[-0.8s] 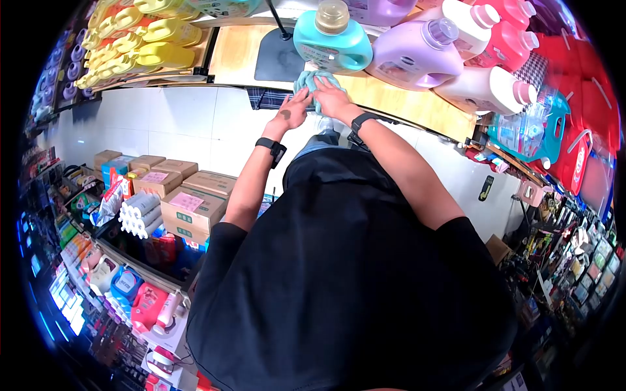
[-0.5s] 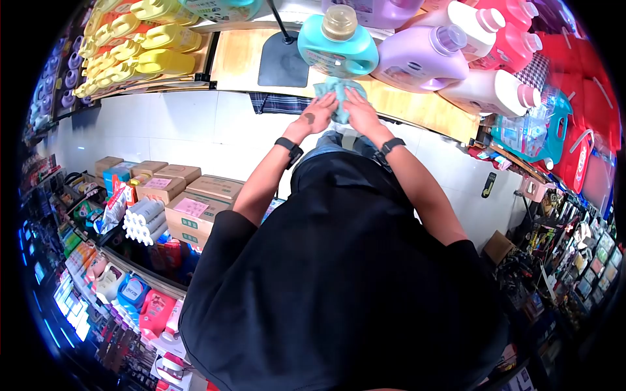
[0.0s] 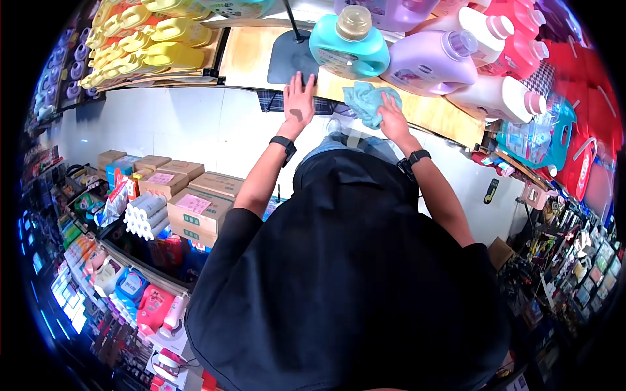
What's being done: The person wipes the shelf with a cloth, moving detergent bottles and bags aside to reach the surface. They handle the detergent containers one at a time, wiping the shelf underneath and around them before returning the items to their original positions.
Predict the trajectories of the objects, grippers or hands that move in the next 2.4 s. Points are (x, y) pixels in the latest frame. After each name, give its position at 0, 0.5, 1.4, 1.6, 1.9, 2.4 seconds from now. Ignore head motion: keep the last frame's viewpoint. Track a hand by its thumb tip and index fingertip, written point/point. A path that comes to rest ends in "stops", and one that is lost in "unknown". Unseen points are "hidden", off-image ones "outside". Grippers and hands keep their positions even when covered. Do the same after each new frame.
light blue cleaning cloth: (370, 103) (371, 101) (362, 98) (345, 94) (335, 93) (322, 88)
left hand: (311, 97)/(313, 77) (299, 99)/(304, 79) (294, 96)/(300, 78) (309, 105)/(322, 86) (317, 115)/(329, 96) (311, 119)/(316, 96)
right hand: (386, 121)/(381, 115) (385, 121)/(381, 115) (372, 116)/(368, 110) (353, 110)/(350, 104) (341, 107)/(337, 99) (328, 101)/(324, 95)

